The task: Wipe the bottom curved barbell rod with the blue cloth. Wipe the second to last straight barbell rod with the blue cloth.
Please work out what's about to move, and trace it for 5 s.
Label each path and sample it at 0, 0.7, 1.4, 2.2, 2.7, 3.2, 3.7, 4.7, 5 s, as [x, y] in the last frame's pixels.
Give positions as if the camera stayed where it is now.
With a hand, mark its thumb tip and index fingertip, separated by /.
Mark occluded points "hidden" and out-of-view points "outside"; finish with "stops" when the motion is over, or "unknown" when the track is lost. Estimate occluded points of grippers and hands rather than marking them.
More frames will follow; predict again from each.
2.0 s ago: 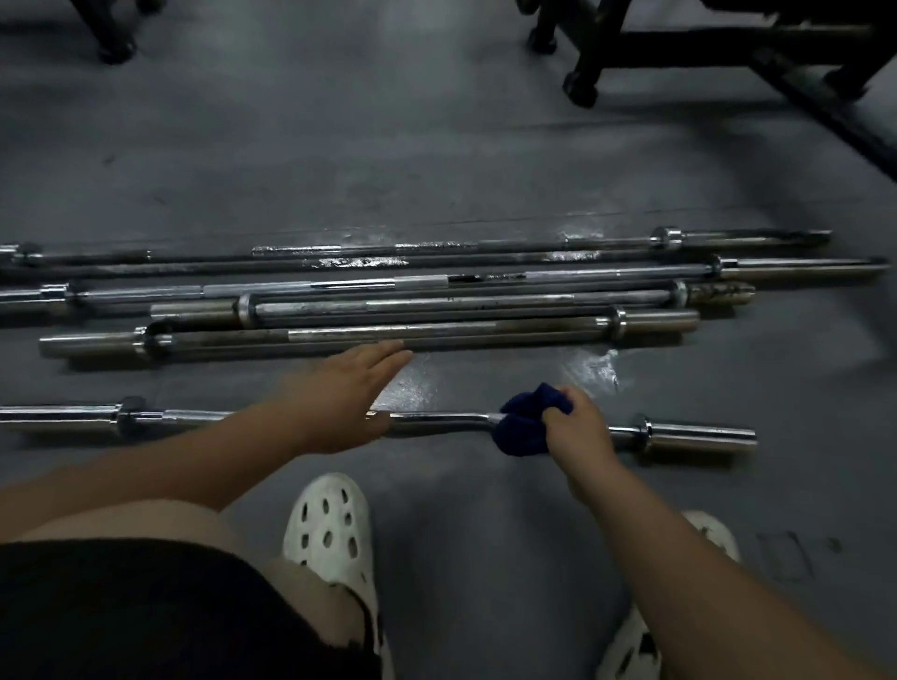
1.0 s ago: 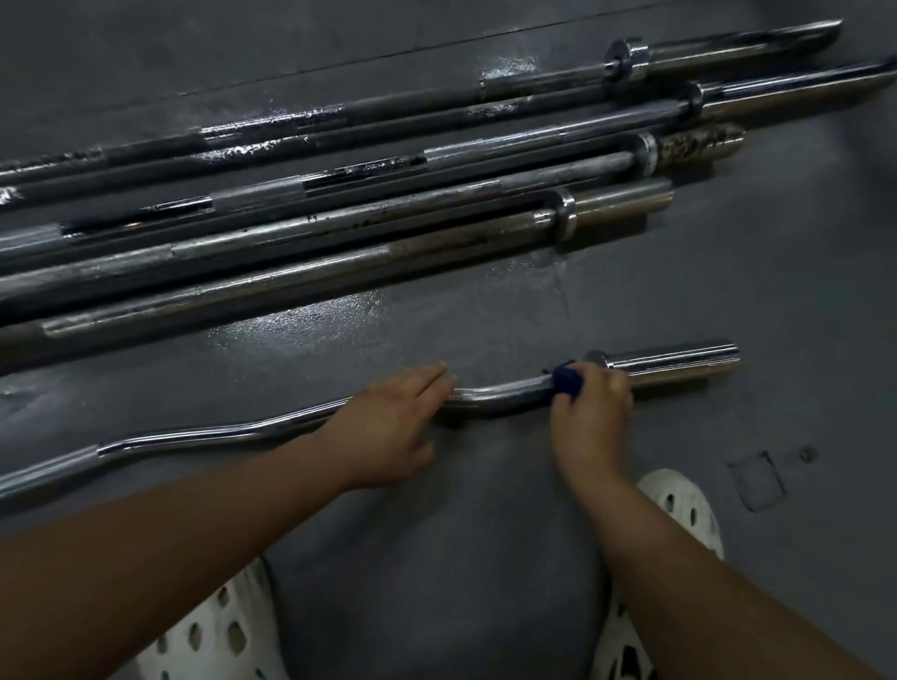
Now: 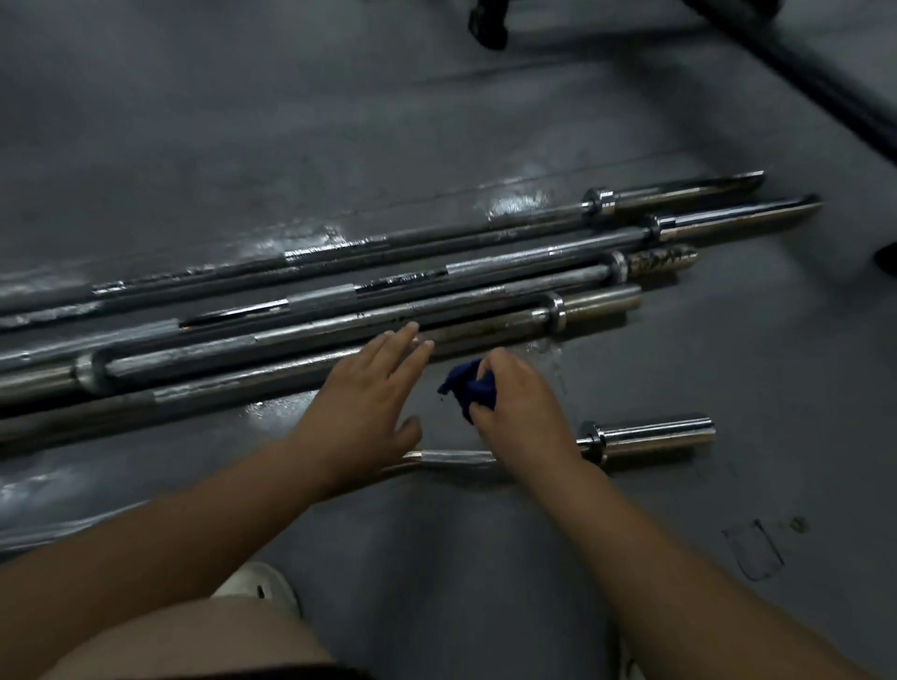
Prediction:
blue cloth: [468, 387] [329, 401] [517, 203] [542, 261] [562, 304] [530, 310] [548, 329] [524, 308] [526, 312]
short straight barbell with dark grips: [287, 374] [287, 374] [287, 374] [287, 374] [294, 372] [320, 372] [316, 371] [303, 377] [298, 379]
left hand: [418, 421]/[423, 344] [241, 465]/[230, 355] [365, 282]/[384, 175] [481, 292]/[466, 225] [487, 354]/[476, 311] [492, 362]/[489, 334] [490, 370]/[486, 338] [474, 378]/[469, 341] [469, 377]/[461, 341]
right hand: [472, 402]/[481, 386] [320, 431]/[323, 396] [517, 227]/[509, 186] [537, 283]/[544, 242] [571, 305]/[574, 294] [526, 331]/[527, 304] [547, 329]/[554, 320] [524, 337]/[522, 315] [529, 342]/[527, 318]

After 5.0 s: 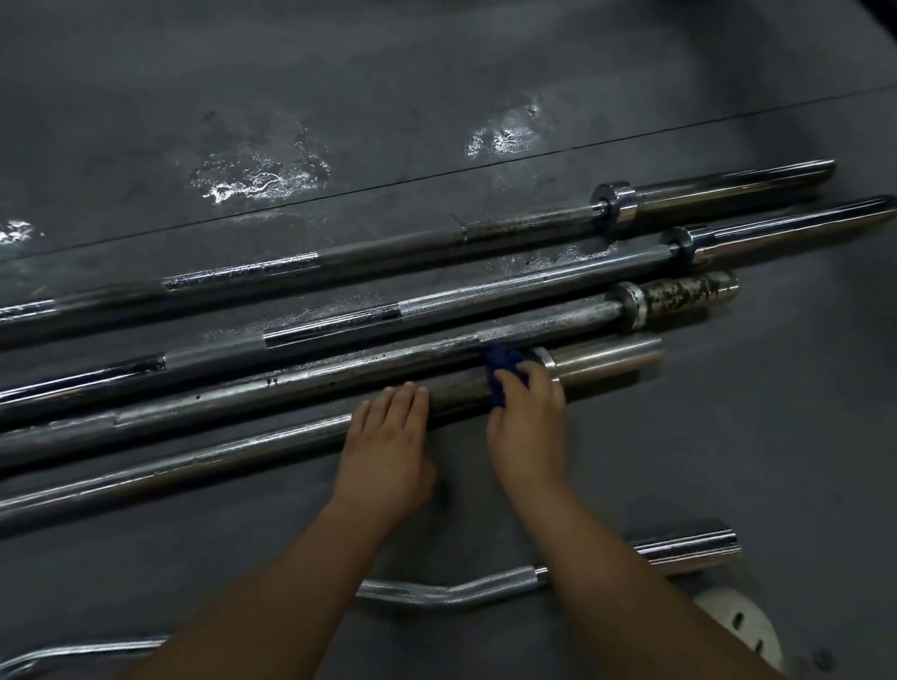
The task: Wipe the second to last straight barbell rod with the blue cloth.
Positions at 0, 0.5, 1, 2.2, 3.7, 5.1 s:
blue cloth: [505, 370] [480, 391] [457, 416] [467, 383] [491, 430] [495, 414]
short straight barbell with dark grips: [182, 468] [181, 476] [171, 504] [179, 475] [175, 528] [175, 488]
left hand: [420, 473]/[415, 407] [426, 503]/[415, 422] [424, 543]/[420, 455] [432, 487]/[420, 396] [423, 559]/[410, 465] [429, 478]/[414, 421]
right hand: [506, 416]/[506, 378] [496, 430]/[495, 387] [480, 449]/[476, 408] [468, 407]/[461, 386] [501, 458]/[496, 427] [489, 442]/[494, 401]

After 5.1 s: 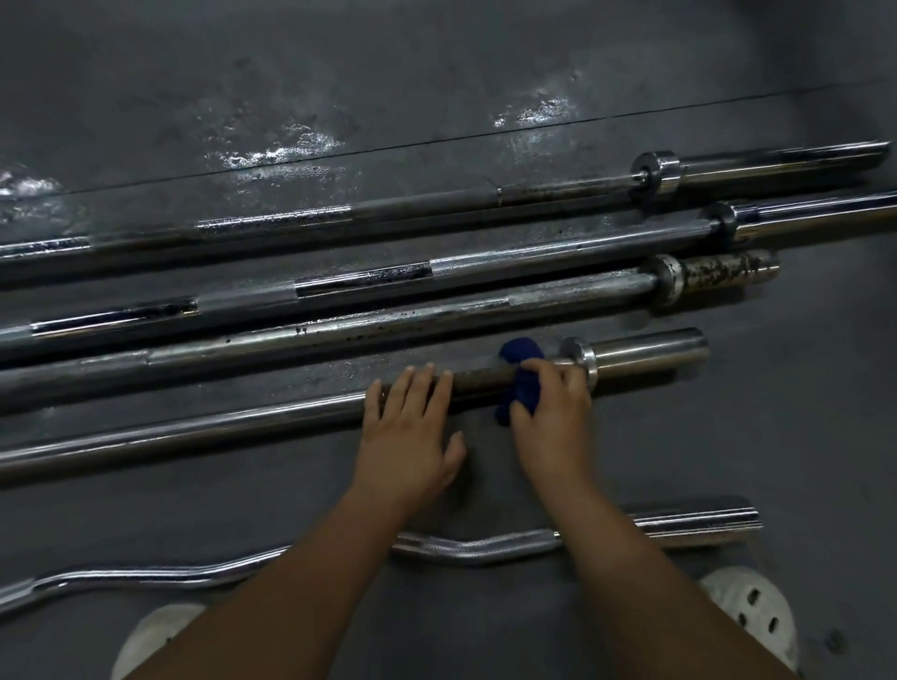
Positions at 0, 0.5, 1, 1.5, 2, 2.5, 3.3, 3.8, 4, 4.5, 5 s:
blue cloth: [521, 379] [534, 358] [521, 363] [476, 384] [552, 368] [505, 388] [504, 392] [432, 407] [450, 394] [520, 403] [507, 391]
short straight barbell with dark grips: [203, 429] [207, 403] [209, 420] [197, 439] [197, 438] [194, 439] [192, 438] [194, 438] [193, 438] [192, 438] [195, 470]
left hand: [453, 437]/[439, 381] [440, 422]/[433, 358] [429, 423]/[433, 377] [386, 470]/[391, 407] [388, 461]/[383, 402] [388, 455]/[383, 403] [387, 451]/[384, 403] [388, 454]/[382, 404] [385, 456]/[383, 402] [390, 452]/[385, 400] [390, 481]/[391, 431]
right hand: [514, 406]/[521, 365] [521, 384]/[537, 346] [517, 381]/[529, 349] [468, 418]/[470, 377] [538, 392]/[553, 361] [560, 367]/[562, 341] [566, 389]/[562, 372] [439, 411]/[436, 394] [415, 410]/[409, 402] [534, 385]/[529, 375] [529, 424]/[533, 395]

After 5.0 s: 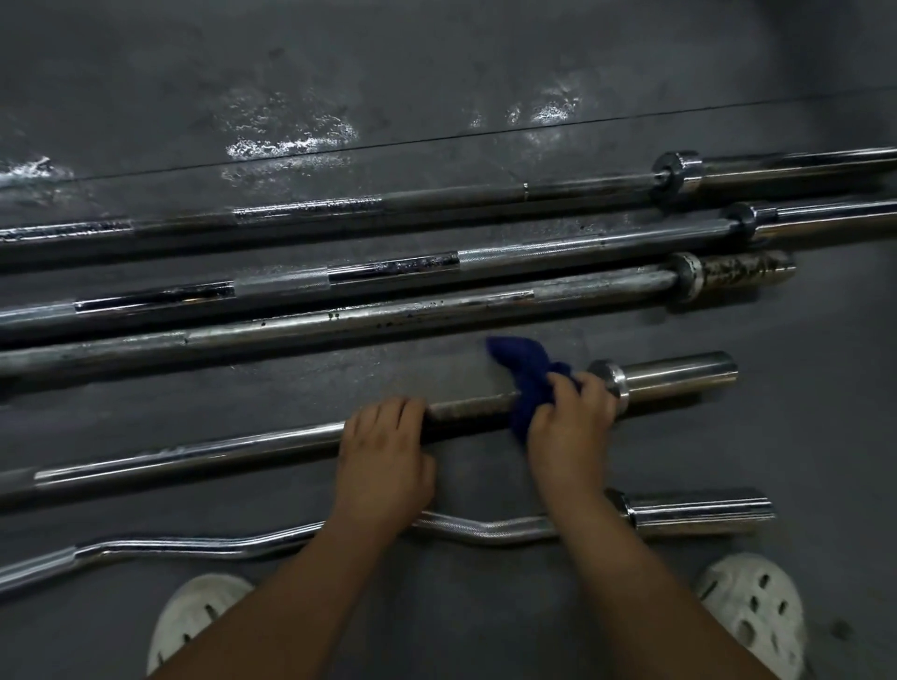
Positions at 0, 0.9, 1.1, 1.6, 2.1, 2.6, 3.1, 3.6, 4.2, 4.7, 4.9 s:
blue cloth: [530, 380] [520, 407] [516, 386] [528, 358] [453, 349] [511, 349] [515, 415] [502, 393] [491, 425] [552, 390] [543, 372]
short straight barbell with dark grips: [234, 446] [249, 471] [247, 448] [245, 392] [243, 404] [249, 424] [256, 457] [266, 458] [267, 456] [260, 450] [260, 436]
left hand: [418, 463]/[418, 415] [442, 505]/[435, 437] [439, 465]/[429, 405] [426, 424]/[411, 366] [423, 422]/[412, 370] [427, 454]/[422, 395] [434, 486]/[434, 424] [433, 489]/[432, 427] [432, 479]/[435, 417] [422, 474]/[430, 415] [422, 464]/[425, 397]
right hand: [551, 412]/[555, 384] [514, 463]/[514, 413] [526, 403]/[511, 380] [544, 378]/[557, 342] [477, 378]/[471, 356] [499, 390]/[502, 367] [534, 413]/[539, 393] [486, 434]/[487, 400] [516, 411]/[511, 410] [580, 385]/[583, 398] [567, 354]/[567, 363]

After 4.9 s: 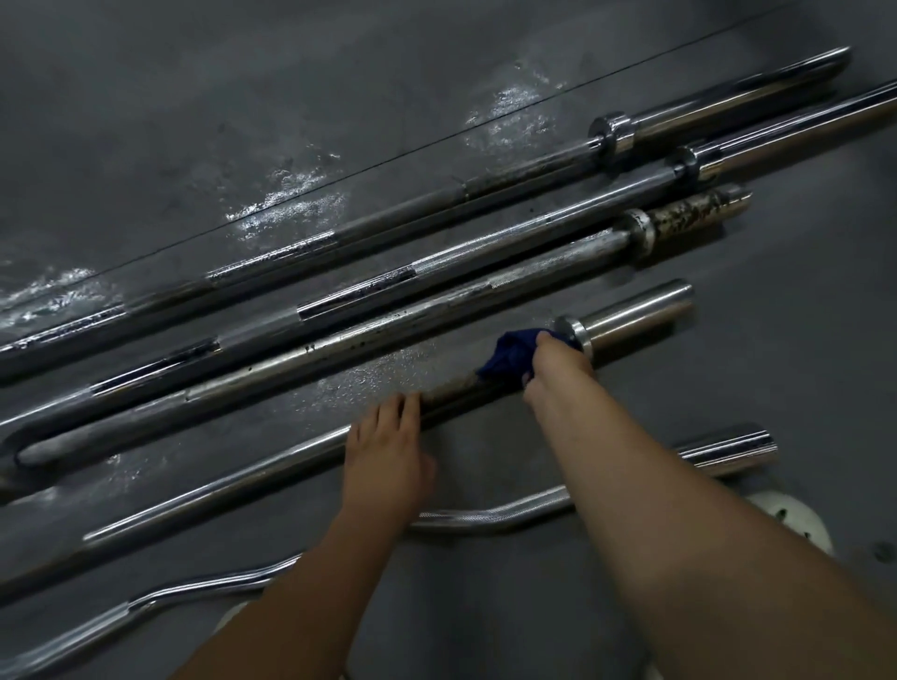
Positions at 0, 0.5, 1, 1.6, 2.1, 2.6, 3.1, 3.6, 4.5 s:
blue cloth: [519, 355] [403, 335] [506, 323] [508, 334] [530, 311] [547, 341] [475, 350] [465, 396] [352, 546]
short straight barbell with dark grips: [261, 468] [254, 443] [250, 455] [252, 466] [253, 469] [252, 474] [252, 477] [255, 500] outside
left hand: [417, 465]/[409, 402] [416, 456]/[395, 391] [409, 436]/[400, 388] [413, 451]/[407, 402] [415, 455]/[414, 408] [417, 460]/[415, 416] [427, 469]/[415, 416] [419, 496]/[410, 442] [198, 664]/[132, 549]
right hand: [535, 332]/[541, 341] [426, 386]/[416, 369] [531, 350]/[544, 323] [498, 364]/[509, 347] [563, 322]/[556, 301] [524, 388]/[530, 379] [511, 376]/[509, 352] [485, 410]/[481, 382] [387, 521]/[346, 483]

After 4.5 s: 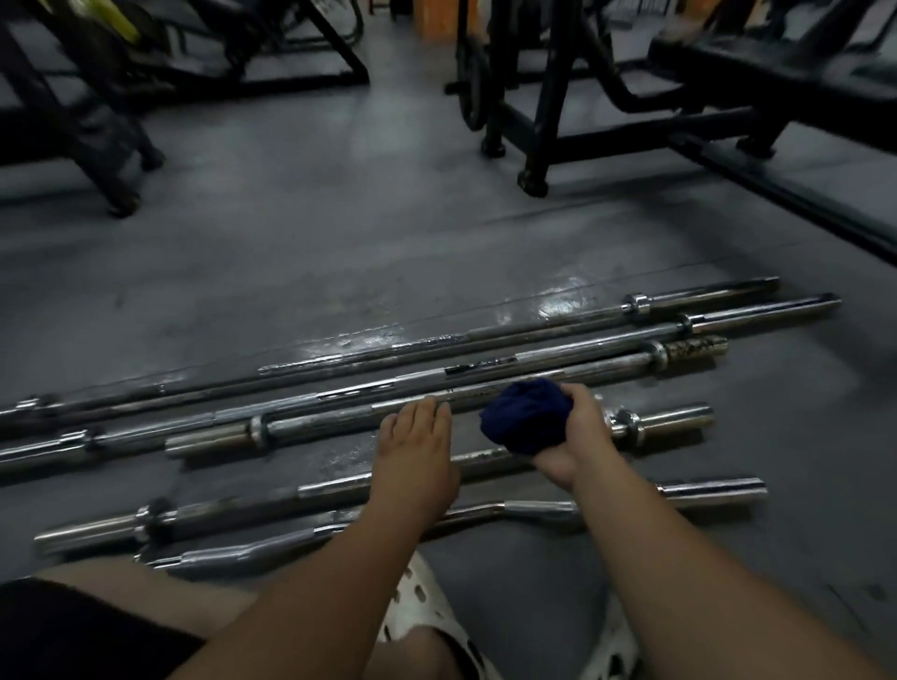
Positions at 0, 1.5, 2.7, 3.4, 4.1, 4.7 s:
blue cloth: [527, 416] [455, 450] [467, 439] [467, 425] [445, 456] [450, 454]
short straight barbell with dark grips: [385, 481] [402, 472] [406, 442] [405, 446] [409, 480] [405, 453]
left hand: [456, 455]/[445, 393] [382, 500]/[394, 472] [381, 483]/[390, 458] [371, 484]/[379, 456] [372, 507]/[383, 475] [371, 493]/[383, 462]
right hand: [552, 391]/[524, 393] [469, 478]/[468, 451] [477, 439]/[475, 428] [459, 444]/[460, 426] [435, 481]/[439, 461] [453, 445]/[452, 431]

